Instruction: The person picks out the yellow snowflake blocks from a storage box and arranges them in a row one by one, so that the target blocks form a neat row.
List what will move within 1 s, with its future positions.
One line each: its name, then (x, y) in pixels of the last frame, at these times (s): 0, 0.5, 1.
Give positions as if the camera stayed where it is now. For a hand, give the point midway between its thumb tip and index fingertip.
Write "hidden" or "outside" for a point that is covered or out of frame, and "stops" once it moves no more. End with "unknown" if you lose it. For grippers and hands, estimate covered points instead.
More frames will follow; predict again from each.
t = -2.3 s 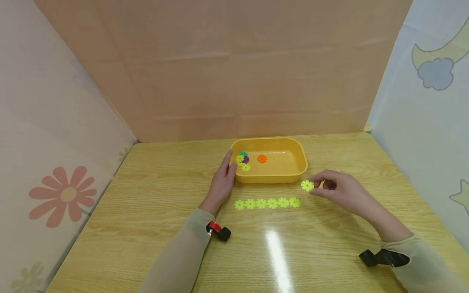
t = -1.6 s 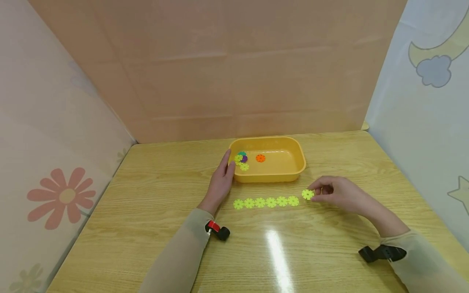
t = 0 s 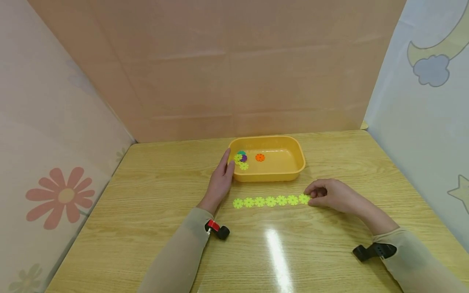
right hand: (312, 202) (312, 197) (293, 171)

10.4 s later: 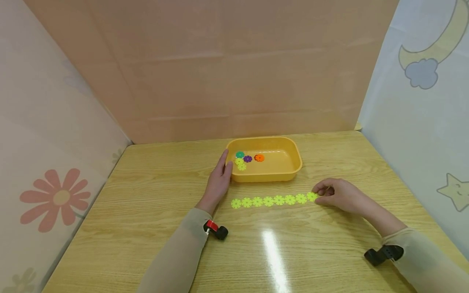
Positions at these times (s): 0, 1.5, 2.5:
right hand: (319, 199) (318, 183) (264, 161)

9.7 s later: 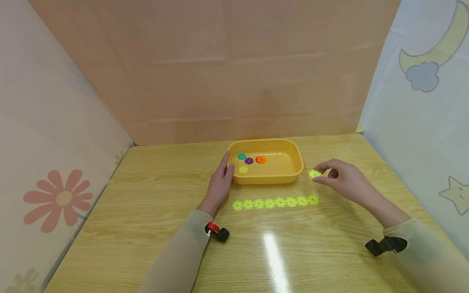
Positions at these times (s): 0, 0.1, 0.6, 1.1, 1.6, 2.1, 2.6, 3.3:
yellow snowflake block: (315, 173) (318, 176) (326, 186) (326, 193) (325, 197) stops
right hand: (320, 177) (323, 179) (330, 188) (330, 197) (329, 200) (331, 201) (331, 201) (320, 180)

